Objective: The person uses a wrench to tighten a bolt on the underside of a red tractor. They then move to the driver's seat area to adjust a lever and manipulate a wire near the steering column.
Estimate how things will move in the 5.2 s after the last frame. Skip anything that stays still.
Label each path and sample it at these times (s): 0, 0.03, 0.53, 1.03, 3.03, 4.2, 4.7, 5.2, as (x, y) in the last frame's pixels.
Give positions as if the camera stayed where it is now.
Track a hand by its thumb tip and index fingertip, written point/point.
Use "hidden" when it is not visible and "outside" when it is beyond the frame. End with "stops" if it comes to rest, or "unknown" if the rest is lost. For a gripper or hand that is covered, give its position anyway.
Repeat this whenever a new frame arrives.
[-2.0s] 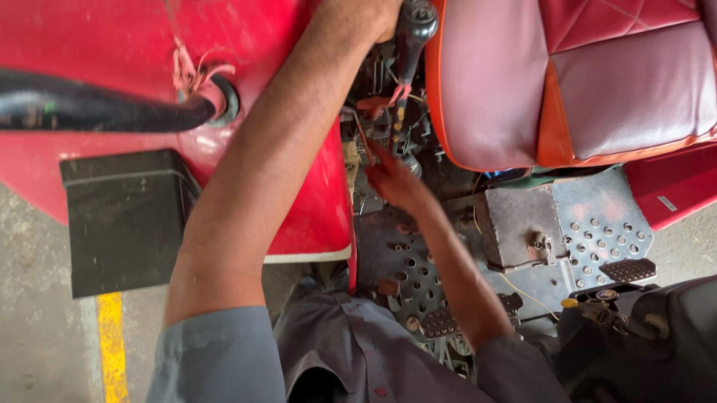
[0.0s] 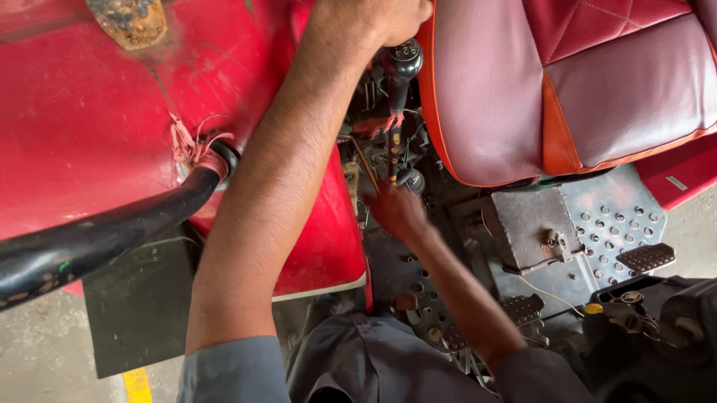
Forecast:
ring wrench with yellow handle: hidden hidden hidden hidden hidden (345, 240) (354, 241) (361, 245)
left hand: (425, 14)/(413, 7) (429, 25)/(413, 15) (420, 95)/(397, 81) (408, 76)/(396, 61) (275, 359)/(324, 331) (341, 247)/(344, 239) (354, 250)/(352, 245) (356, 247)/(357, 245)
right hand: (365, 189)/(379, 184) (363, 189)/(377, 186) (361, 196)/(380, 201) (368, 192)/(385, 193) (366, 284)/(374, 272) unknown

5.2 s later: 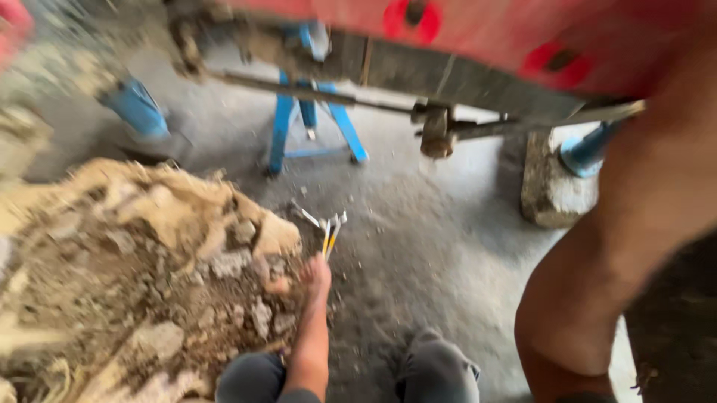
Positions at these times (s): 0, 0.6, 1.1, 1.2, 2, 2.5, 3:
ring wrench with yellow handle: (326, 240) (355, 303) outside outside hidden hidden hidden
ring wrench with yellow handle: (333, 240) (365, 310) outside outside hidden hidden hidden
left hand: (324, 249)/(322, 247) (362, 320)/(355, 332) outside outside unknown
right hand: (692, 4)/outside (593, 63)/(595, 18) (548, 111)/(544, 72) (635, 105)/(591, 77) unknown

